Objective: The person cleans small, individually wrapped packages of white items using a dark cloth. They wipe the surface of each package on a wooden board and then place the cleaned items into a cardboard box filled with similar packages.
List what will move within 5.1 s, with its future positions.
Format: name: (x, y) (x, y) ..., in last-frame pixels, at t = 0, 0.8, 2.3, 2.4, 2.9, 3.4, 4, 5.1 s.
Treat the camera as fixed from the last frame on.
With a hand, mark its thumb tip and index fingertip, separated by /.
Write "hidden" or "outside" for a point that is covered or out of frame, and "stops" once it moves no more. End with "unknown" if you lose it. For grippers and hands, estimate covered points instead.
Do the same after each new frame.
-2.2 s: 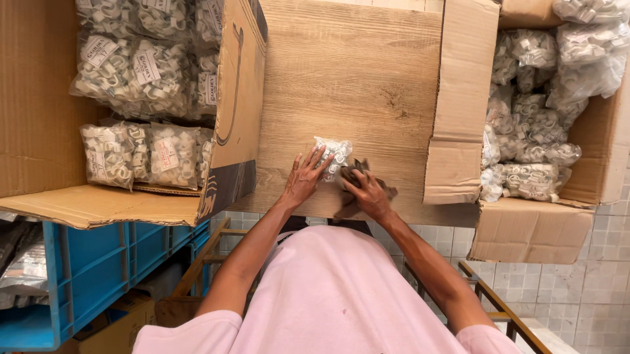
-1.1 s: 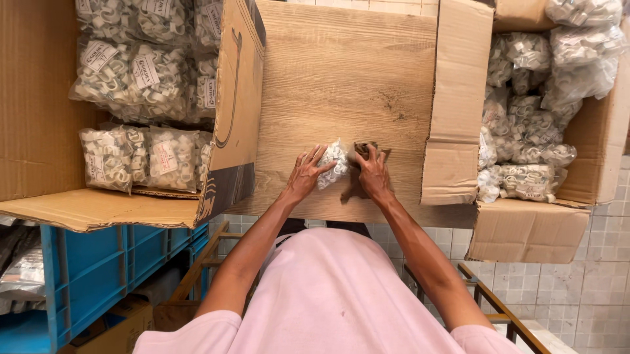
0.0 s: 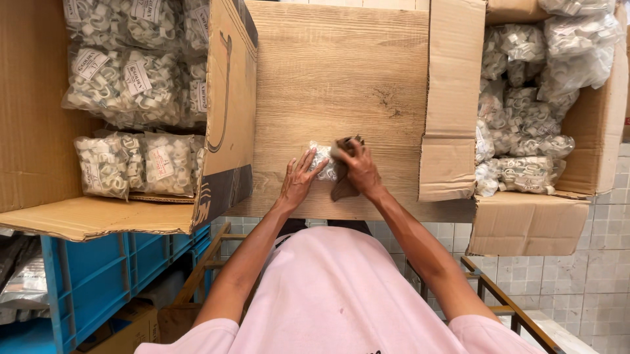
dark brown cloth: (348, 165) (355, 169) (340, 168) (350, 175) (358, 164) (343, 152) (352, 156) (357, 162)
left hand: (314, 178)/(327, 161) (307, 176)/(324, 163) (321, 181)/(311, 154) (322, 182)/(313, 153) (326, 180)/(316, 150) (322, 180)/(316, 150) (322, 180)/(319, 151) (325, 184)/(322, 159)
right hand: (348, 160)/(335, 154) (358, 165)/(350, 154) (343, 170)/(329, 163) (352, 176)/(341, 172) (359, 163)/(348, 153) (345, 153)/(332, 143) (353, 153)/(341, 143) (355, 160)/(344, 151)

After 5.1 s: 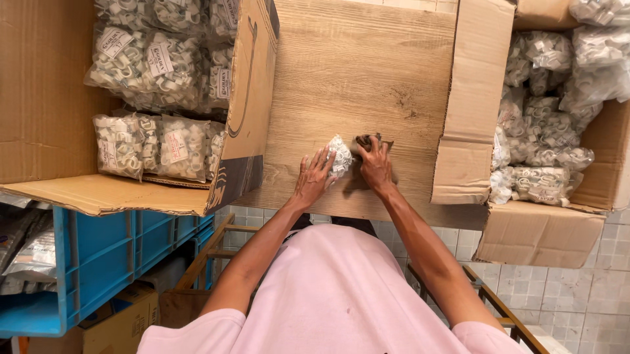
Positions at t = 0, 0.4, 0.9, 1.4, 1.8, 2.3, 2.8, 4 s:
dark brown cloth: (370, 158) (365, 158) (353, 143) (364, 165) (367, 162) (375, 163) (370, 157) (360, 173)
left hand: (336, 178)/(335, 153) (336, 179)/(334, 152) (335, 178)/(334, 152) (339, 177)/(329, 148) (338, 176)/(330, 149) (343, 177)/(333, 140) stops
right hand: (369, 156)/(358, 147) (364, 154)/(355, 144) (346, 138)/(336, 131) (364, 159)/(353, 148) (369, 157)/(357, 147) (377, 161)/(364, 147) (368, 153)/(359, 140) (349, 174)/(338, 164)

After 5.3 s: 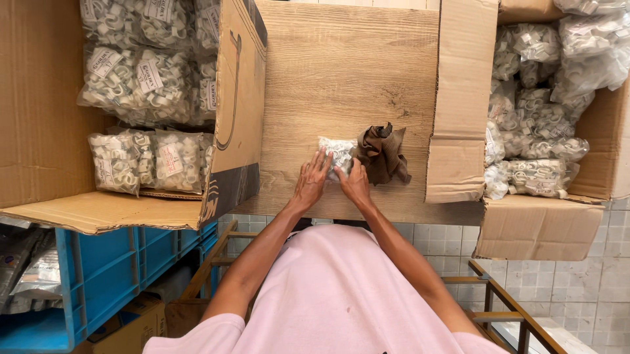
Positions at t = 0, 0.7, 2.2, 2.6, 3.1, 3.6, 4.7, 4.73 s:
small clear bag of white clips: (337, 156) (321, 155) (337, 156) (337, 154) (339, 157) (339, 157) (331, 156) (330, 157)
dark brown cloth: (382, 154) (382, 154) (366, 149) (367, 166) (375, 174) (368, 146) (360, 154) (356, 156)
left hand: (328, 183)/(332, 154) (324, 186)/(304, 144) (328, 177)/(332, 144) (328, 176)/(331, 143) (327, 177)/(332, 145) stops
right hand: (334, 167)/(353, 159) (323, 167)/(342, 152) (351, 142)/(350, 129) (359, 162)/(348, 153) (372, 166)/(362, 156) (365, 145)/(347, 133) (364, 153)/(354, 136) (361, 156)/(349, 140)

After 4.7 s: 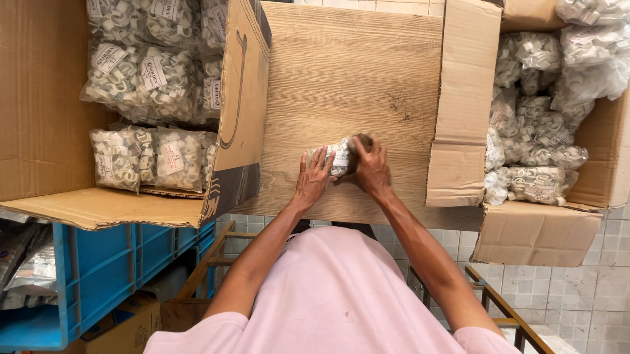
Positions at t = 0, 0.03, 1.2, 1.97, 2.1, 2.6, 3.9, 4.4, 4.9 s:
dark brown cloth: (360, 158) (357, 160) (357, 173) (356, 169) (371, 177) (360, 146) (345, 153) (353, 143) (349, 150)
left hand: (335, 178)/(334, 152) (334, 178)/(335, 152) (329, 170)/(341, 154) (332, 172)/(334, 143) (330, 172)/(335, 144) (329, 172)/(335, 144) (323, 168)/(333, 154) stops
right hand: (365, 158)/(354, 140) (361, 160)/(350, 144) (363, 167)/(351, 151) (359, 167)/(350, 151) (369, 173)/(360, 162) (364, 136)/(353, 130) (349, 148)/(333, 138) (343, 136)/(335, 132) (340, 143)/(333, 140)

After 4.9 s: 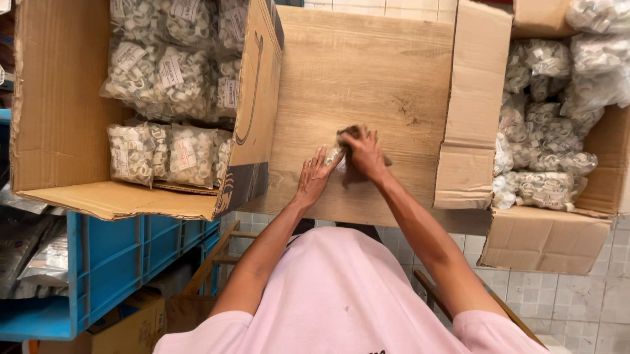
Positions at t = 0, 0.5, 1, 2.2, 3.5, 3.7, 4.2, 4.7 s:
small clear bag of white clips: (339, 156) (342, 158) (334, 158) (347, 164) (229, 83) (241, 86) (214, 72) (231, 84)
dark brown cloth: (357, 151) (372, 170) (354, 157) (383, 166) stops
left hand: (328, 169)/(341, 156) (336, 165)/(333, 147) (336, 175)/(331, 149) (329, 181)/(341, 156) (203, 93)/(210, 77) (226, 127)/(228, 77) (221, 99)/(216, 66) (286, 109)/(294, 88)
right hand: (349, 144)/(342, 142) (377, 164)/(369, 152) (355, 156)/(338, 145) (338, 165)/(350, 155) (242, 66)/(254, 58) (250, 82)/(258, 67) (205, 54)/(192, 29) (300, 106)/(298, 75)

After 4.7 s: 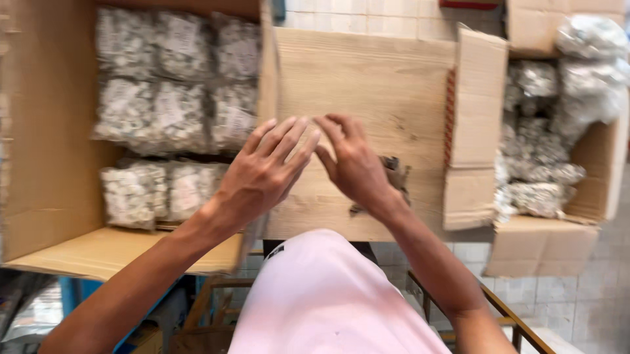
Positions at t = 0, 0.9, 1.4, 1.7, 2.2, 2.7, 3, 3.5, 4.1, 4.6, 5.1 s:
dark brown cloth: (390, 181) (390, 181) (390, 181) (390, 181) (390, 181) (390, 181) (390, 181) (390, 181) (393, 180) (348, 217) (336, 192)
small clear bag of white clips: (502, 169) (502, 169) (502, 169) (503, 165) (507, 162) (575, 152) (569, 156) (362, 191) (344, 182) (334, 179) (315, 203)
left hand: (308, 159)/(317, 137) (445, 197)/(463, 179) (510, 172)/(523, 160) (512, 183)/(510, 151) (511, 180)/(520, 149) (574, 161)/(609, 148) (558, 175)/(590, 168) (356, 206)/(371, 195) (341, 204)/(361, 175) (333, 194)/(350, 178) (320, 216)/(325, 199)
right hand: (316, 148)/(315, 119) (461, 221)/(464, 204) (537, 198)/(537, 188) (527, 167)/(523, 171) (525, 160)/(527, 175) (585, 162)/(587, 164) (584, 176)/(590, 150) (364, 195)/(369, 175) (378, 188)/(389, 164) (345, 237)/(333, 223) (325, 203)/(316, 189)

